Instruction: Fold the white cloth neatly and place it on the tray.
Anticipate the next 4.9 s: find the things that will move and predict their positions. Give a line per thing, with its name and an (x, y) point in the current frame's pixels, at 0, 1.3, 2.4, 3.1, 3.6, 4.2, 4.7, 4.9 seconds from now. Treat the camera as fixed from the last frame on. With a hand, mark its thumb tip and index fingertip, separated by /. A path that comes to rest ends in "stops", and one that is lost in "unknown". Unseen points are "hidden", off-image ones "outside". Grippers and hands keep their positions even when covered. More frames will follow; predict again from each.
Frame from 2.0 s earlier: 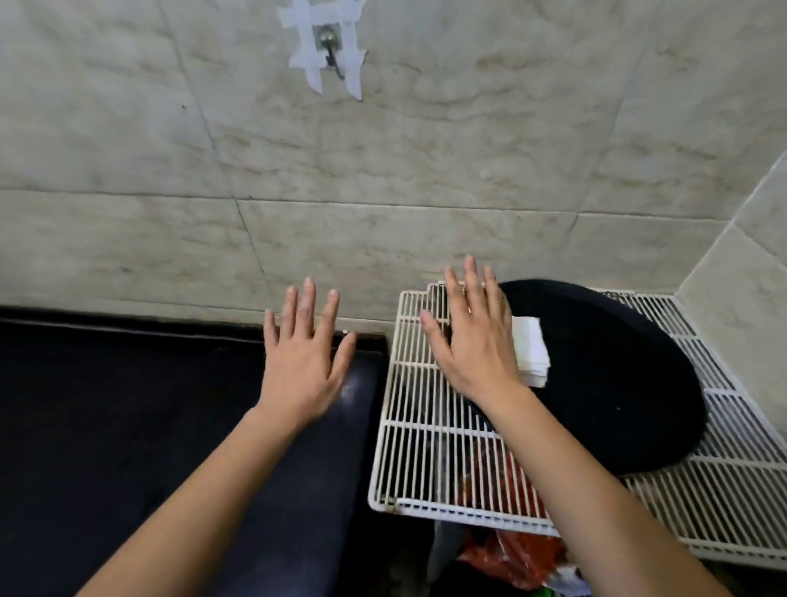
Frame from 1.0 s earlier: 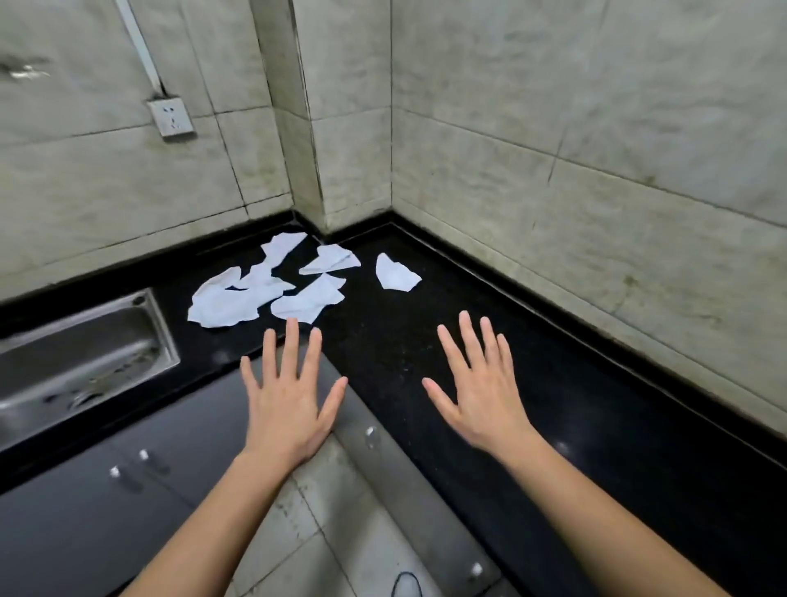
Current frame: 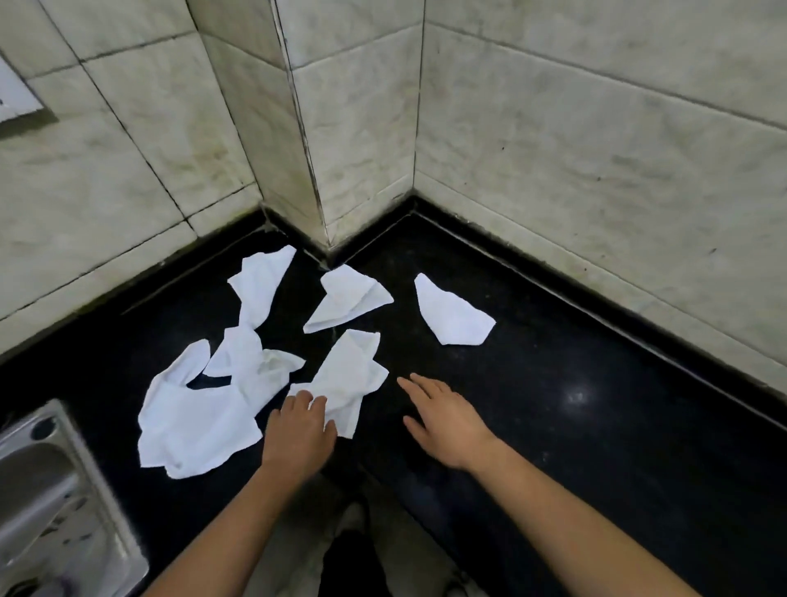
white square cloth: (343, 379) (498, 396) (481, 462) (492, 441) (485, 440) (497, 447) (492, 458) (488, 451)
left hand: (324, 447)/(312, 426) (477, 341)/(480, 334) (407, 464)/(417, 466) (456, 381)/(454, 374) (463, 437)/(467, 401) (509, 405)/(517, 389) (545, 435)/(567, 453) (538, 428)/(551, 436)
right hand: (407, 416)/(403, 374) (596, 391)/(598, 391) (522, 556)/(512, 550) (567, 450)/(572, 445) (517, 456)/(542, 438) (540, 481)/(550, 499) (542, 498)/(544, 505) (548, 490)/(552, 493)

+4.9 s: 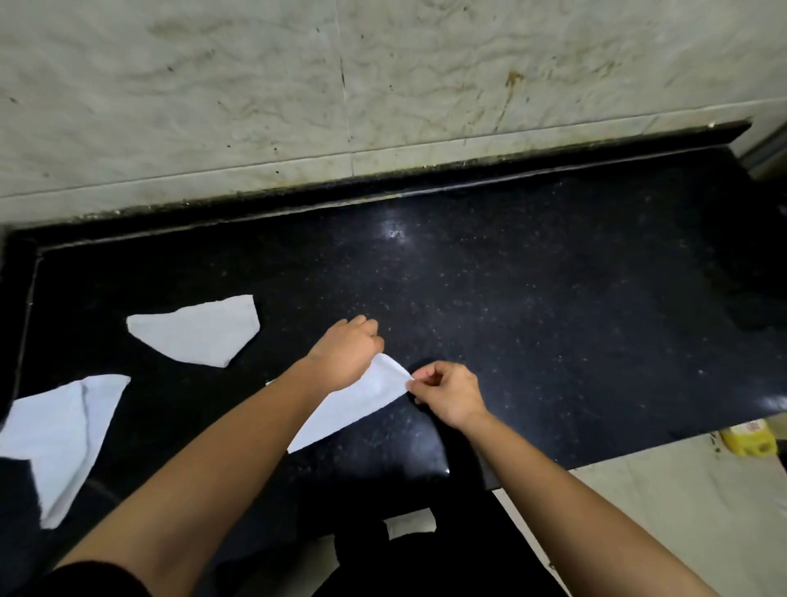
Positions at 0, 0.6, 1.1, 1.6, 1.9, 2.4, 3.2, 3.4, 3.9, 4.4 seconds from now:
white square cloth: (352, 399) (342, 306) (349, 412) (348, 407) (349, 409) (350, 392) (351, 397) (349, 392) (349, 403) (383, 461)
left hand: (365, 348)/(379, 339) (312, 292)/(308, 285) (340, 481)/(336, 472) (331, 438)/(327, 440) (320, 412)/(316, 418) (321, 373)/(312, 370) (334, 418)/(324, 374) (335, 448)/(328, 415) (326, 428)/(326, 428) (350, 413)/(367, 418)
right hand: (409, 386)/(414, 385) (382, 292)/(382, 291) (398, 457)/(401, 451) (380, 410)/(386, 413) (374, 394)/(378, 394) (377, 358)/(381, 342) (367, 415)/(369, 365) (379, 434)/(376, 395) (382, 414)/(386, 417) (424, 409)/(411, 443)

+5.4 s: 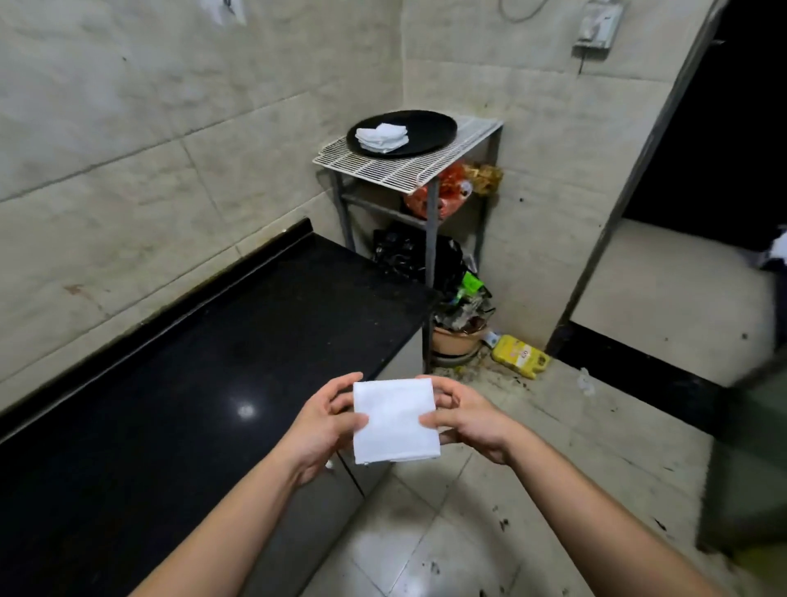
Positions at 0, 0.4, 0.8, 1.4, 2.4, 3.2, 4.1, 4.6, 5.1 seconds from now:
white square cloth: (396, 420) (470, 307) (474, 188) (432, 122) (400, 118) (411, 102) hidden hidden hidden
left hand: (368, 427)/(364, 381) (446, 314)/(442, 280) (453, 194)/(448, 176) (412, 134)/(404, 128) (388, 139)/(377, 140) (343, 176)/(308, 168) (172, 526)/outside outside outside
right hand: (420, 429)/(411, 388) (488, 313)/(482, 287) (488, 195)/(487, 178) (442, 128)/(437, 117) (411, 131)/(400, 124) (356, 146)/(338, 132) (173, 446)/(113, 429) outside outside

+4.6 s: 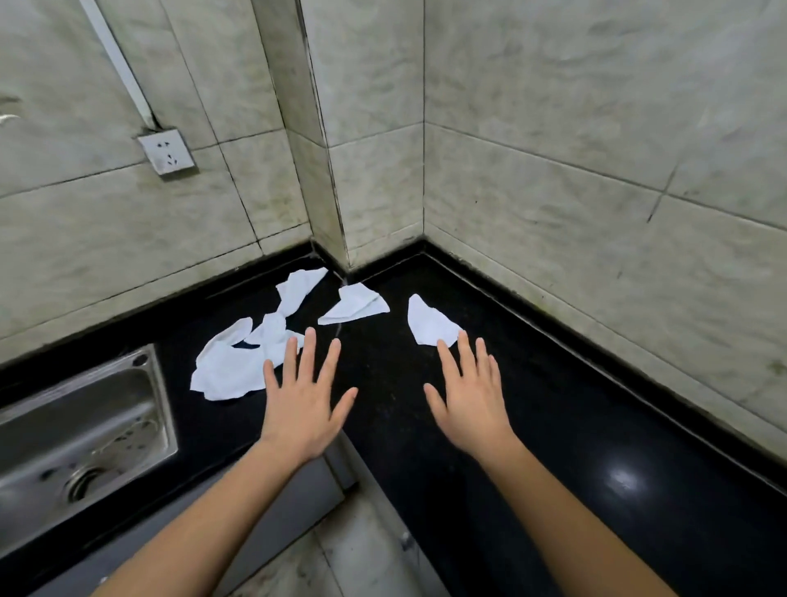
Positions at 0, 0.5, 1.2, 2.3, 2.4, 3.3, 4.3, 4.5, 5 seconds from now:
white square cloth: (354, 304) (354, 304) (362, 322) (470, 371) (478, 380) (438, 446) (456, 437) stops
left hand: (351, 391)/(329, 351) (343, 354)/(337, 331) (314, 341)/(322, 333) (437, 312)/(436, 310) (447, 316)/(447, 312) (375, 428)/(379, 432) (432, 374)/(433, 373) (431, 375)/(437, 369) (429, 410)/(442, 392)
right hand: (429, 387)/(446, 345) (403, 353)/(413, 329) (373, 338)/(374, 319) (505, 350)/(508, 357) (518, 357)/(519, 362) (447, 504)/(442, 502) (506, 433)/(510, 433) (494, 426)/(516, 422) (473, 430)/(506, 442)

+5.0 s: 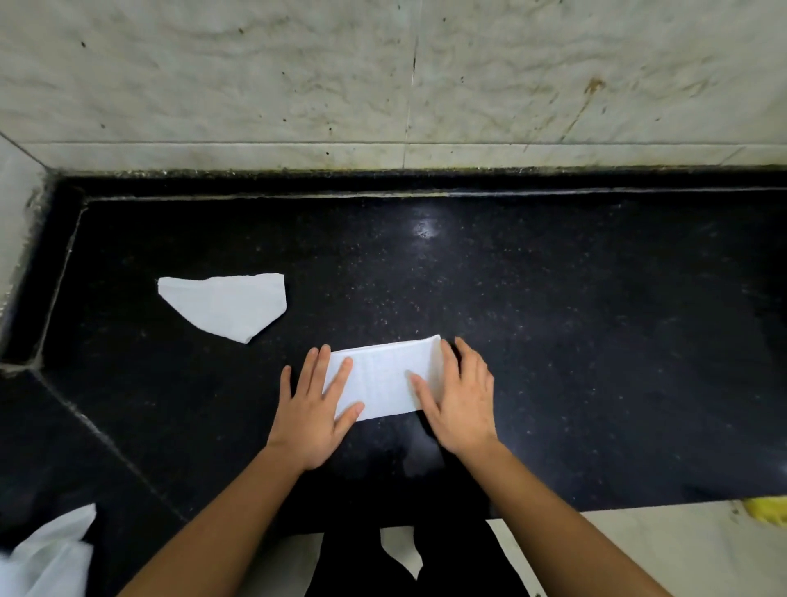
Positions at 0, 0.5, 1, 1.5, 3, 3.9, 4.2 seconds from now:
white square cloth: (382, 379) (389, 377) (400, 388) (385, 388) (355, 396) (334, 372) (411, 388)
left hand: (355, 399)/(341, 360) (360, 398)/(343, 358) (410, 344)/(455, 320) (410, 335)/(419, 336) (359, 360)/(391, 344) (315, 355)/(313, 351) (396, 366)/(398, 360)
right hand: (421, 375)/(449, 348) (445, 391)/(458, 389) (445, 397)/(449, 392) (440, 386)/(441, 380) (387, 409)/(393, 396) (371, 367)/(374, 367) (457, 376)/(457, 387)

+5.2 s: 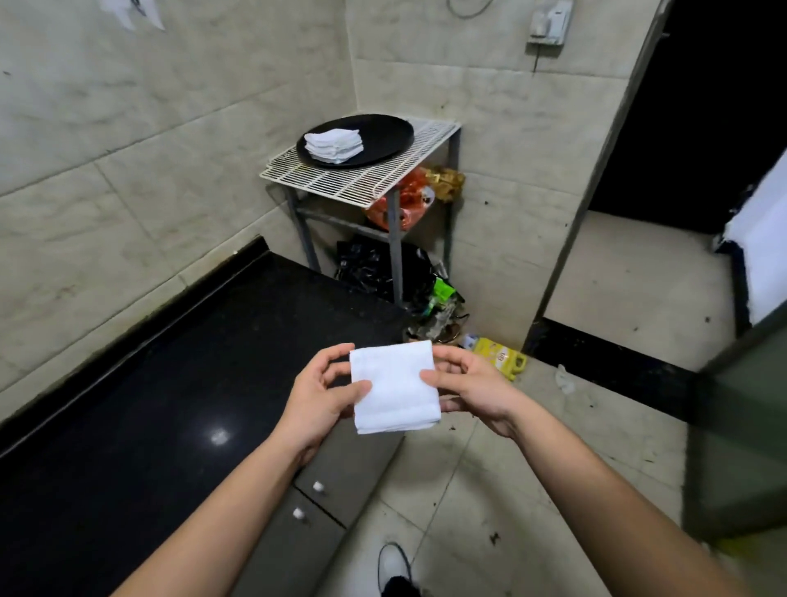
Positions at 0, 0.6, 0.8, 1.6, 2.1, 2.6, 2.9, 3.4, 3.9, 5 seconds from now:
white square cloth: (395, 386) (444, 210) (428, 160) (377, 111) (377, 132) (385, 120) (385, 120) hidden hidden hidden
left hand: (367, 390)/(355, 352) (426, 211)/(413, 187) (410, 164)/(395, 141) (367, 119)/(348, 110) (366, 136)/(350, 124) (334, 100)/(313, 91) (266, 186)/(226, 181) (117, 507)/outside outside outside
right hand: (420, 377)/(415, 357) (464, 202)/(460, 184) (445, 154)/(443, 137) (387, 109)/(380, 100) (384, 129)/(375, 122) (346, 84)/(340, 78) (269, 137)/(248, 118) (105, 392)/(32, 364) outside outside

